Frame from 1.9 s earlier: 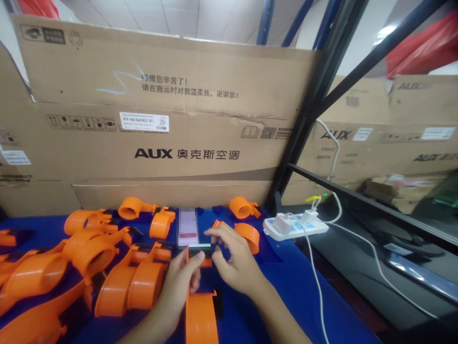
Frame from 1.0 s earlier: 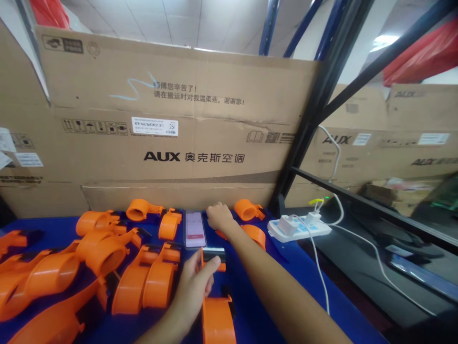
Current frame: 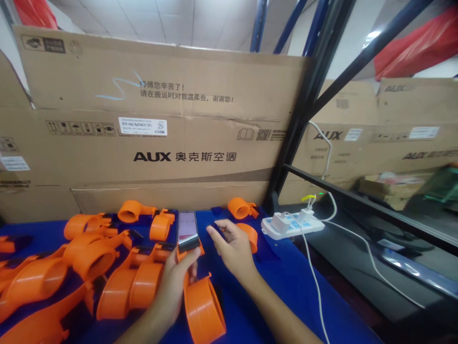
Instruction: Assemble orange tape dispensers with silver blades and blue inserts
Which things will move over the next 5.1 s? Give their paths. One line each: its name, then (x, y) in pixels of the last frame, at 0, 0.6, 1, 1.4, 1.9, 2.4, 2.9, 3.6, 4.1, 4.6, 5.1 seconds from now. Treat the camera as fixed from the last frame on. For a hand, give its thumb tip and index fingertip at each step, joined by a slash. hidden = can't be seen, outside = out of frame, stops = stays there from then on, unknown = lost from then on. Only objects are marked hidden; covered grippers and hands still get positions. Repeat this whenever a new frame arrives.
orange tape dispenser: (201, 296) (202, 295) (200, 300) (200, 304) (200, 307) (197, 308) (196, 309) (198, 310) (195, 310) (200, 312) (206, 316)
small blue insert: (217, 229) (209, 241) (204, 250) (206, 251) (208, 257) (205, 255) (207, 256) (207, 257) (205, 256) (206, 260) (208, 263)
left hand: (199, 247)/(194, 256) (199, 247)/(196, 248) (199, 247)/(194, 259) (201, 251)/(197, 258) (205, 255)/(195, 254) (201, 253)/(192, 261) (203, 255)/(192, 267) (205, 256)/(196, 259) (203, 257)/(191, 273) (206, 259)/(199, 265) (217, 280)/(204, 241)
right hand: (209, 227)/(212, 229) (208, 238)/(209, 242) (204, 246)/(214, 261) (208, 250)/(220, 259) (211, 261)/(222, 265) (210, 261)/(219, 263) (214, 262)/(222, 263) (217, 265)/(226, 267) (215, 267)/(225, 268) (217, 244)/(222, 250) (211, 253)/(202, 244)

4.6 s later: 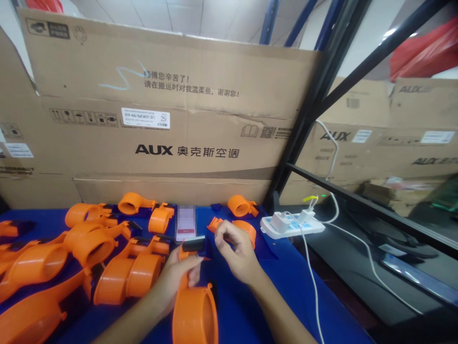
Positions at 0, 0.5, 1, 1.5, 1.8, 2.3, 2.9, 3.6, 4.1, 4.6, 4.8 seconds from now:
orange tape dispenser: (194, 302) (200, 306) (196, 303) (172, 285) (162, 294) (173, 300) (185, 300) (185, 294) (187, 300) (199, 300) (192, 302)
orange tape dispenser: (242, 232) (242, 232) (242, 232) (242, 232) (242, 232) (242, 232) (242, 232) (242, 232) (242, 232) (221, 256) (217, 269)
translucent blue side plate: (266, 247) (266, 247) (266, 247) (266, 247) (266, 247) (266, 247) (266, 247) (260, 250) (256, 251) (251, 237) (227, 251)
small blue insert: (203, 252) (204, 256) (195, 252) (163, 232) (164, 234) (166, 239) (178, 241) (175, 236) (180, 238) (182, 239) (176, 242)
black plastic strip: (213, 295) (213, 295) (213, 295) (213, 295) (213, 295) (216, 302) (216, 288) (215, 264) (215, 264) hidden hidden
left hand: (203, 251)/(195, 257) (213, 272)/(201, 234) (207, 253)/(202, 235) (167, 231)/(190, 236) (154, 231)/(186, 232) (166, 231)/(190, 233) (180, 234)/(194, 230) (181, 229)/(189, 237) (184, 233)/(196, 236) (188, 235)/(201, 230) (180, 234)/(197, 228)
right hand: (214, 237)/(219, 243) (208, 245)/(199, 236) (200, 243)/(210, 239) (239, 210)/(225, 215) (249, 207)/(237, 212) (198, 291)/(197, 266) (208, 235)/(207, 238) (247, 215)/(244, 214) (253, 255)/(253, 245) (267, 232)/(259, 236) (247, 241)/(236, 241)

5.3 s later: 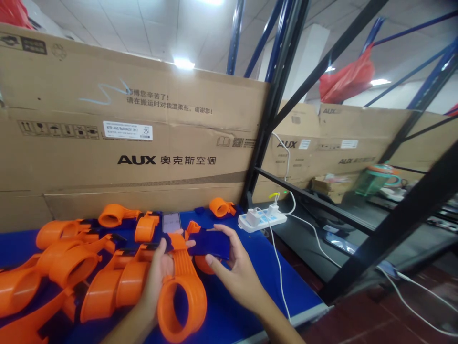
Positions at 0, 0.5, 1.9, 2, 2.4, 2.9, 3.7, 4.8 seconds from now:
orange tape dispenser: (181, 294) (176, 292) (196, 250) (195, 251) (194, 251) (218, 271) (247, 250) (249, 242)
translucent blue side plate: (210, 244) (208, 248) (208, 268) (207, 270) (206, 271) (216, 248) hidden hidden
left hand: (170, 235)/(181, 227) (162, 234)/(176, 224) (185, 251)/(178, 228) (189, 253)/(179, 233) (188, 254)/(175, 239) (185, 249)/(188, 236) (194, 250)/(200, 252) (215, 289)/(205, 298)
right hand: (209, 253)/(214, 226) (211, 254)/(210, 237) (216, 279)/(211, 246) (217, 279)/(211, 249) (216, 279)/(211, 250) (227, 260)/(219, 248) (255, 247)/(249, 242) unknown

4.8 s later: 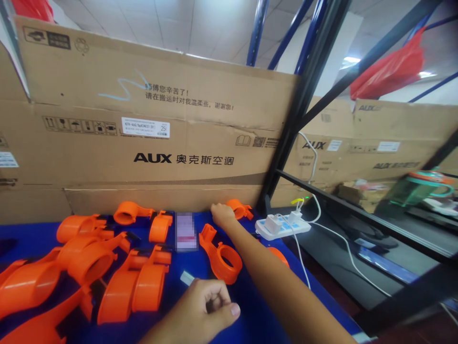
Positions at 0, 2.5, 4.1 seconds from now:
orange tape dispenser: (223, 257) (223, 257) (217, 240)

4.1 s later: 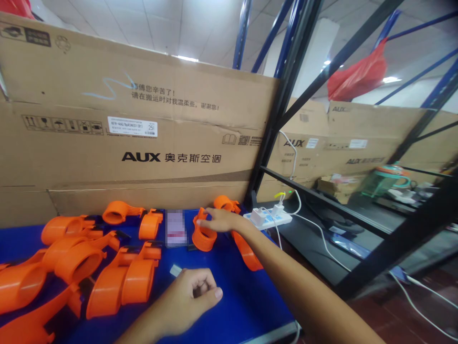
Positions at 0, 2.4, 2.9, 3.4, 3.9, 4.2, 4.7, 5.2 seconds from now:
orange tape dispenser: (204, 232) hidden (185, 276) (188, 279) (188, 280) (187, 276) stops
silver blade: (176, 270) hidden hidden hidden hidden hidden (209, 224) (206, 227)
right hand: (200, 224)/(204, 214) (194, 258)/(184, 252) (181, 270)/(178, 266) (178, 269)/(177, 270) (181, 271)/(181, 271) (196, 235)/(195, 232) (204, 226)/(204, 218) (204, 228)/(201, 223)

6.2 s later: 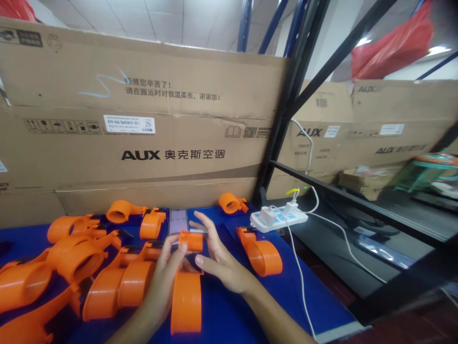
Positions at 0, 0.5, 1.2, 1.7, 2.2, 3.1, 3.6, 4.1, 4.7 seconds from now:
orange tape dispenser: (187, 289) (186, 278) (183, 285) (185, 287) (190, 289) stops
black plastic strip: hidden hidden hidden (207, 238) (191, 236) (189, 243) (188, 244) (185, 242) (184, 244)
silver blade: (198, 226) (189, 225) (184, 230) (188, 232) (186, 231) (188, 238) (188, 238) (184, 236) (184, 238)
left hand: (185, 242)/(184, 236) (178, 237)/(178, 232) (181, 240)/(183, 248) (183, 240)/(183, 239) (187, 243)/(182, 233) (194, 249)/(190, 244) (195, 249)/(189, 243) stops
right hand: (196, 256)/(197, 213) (207, 228)/(200, 226) (214, 230)/(213, 217) (211, 240)/(209, 237) (201, 242)/(195, 230) (212, 234)/(210, 224) (218, 235)/(215, 228) (208, 229)/(203, 220) (203, 240)/(200, 221)

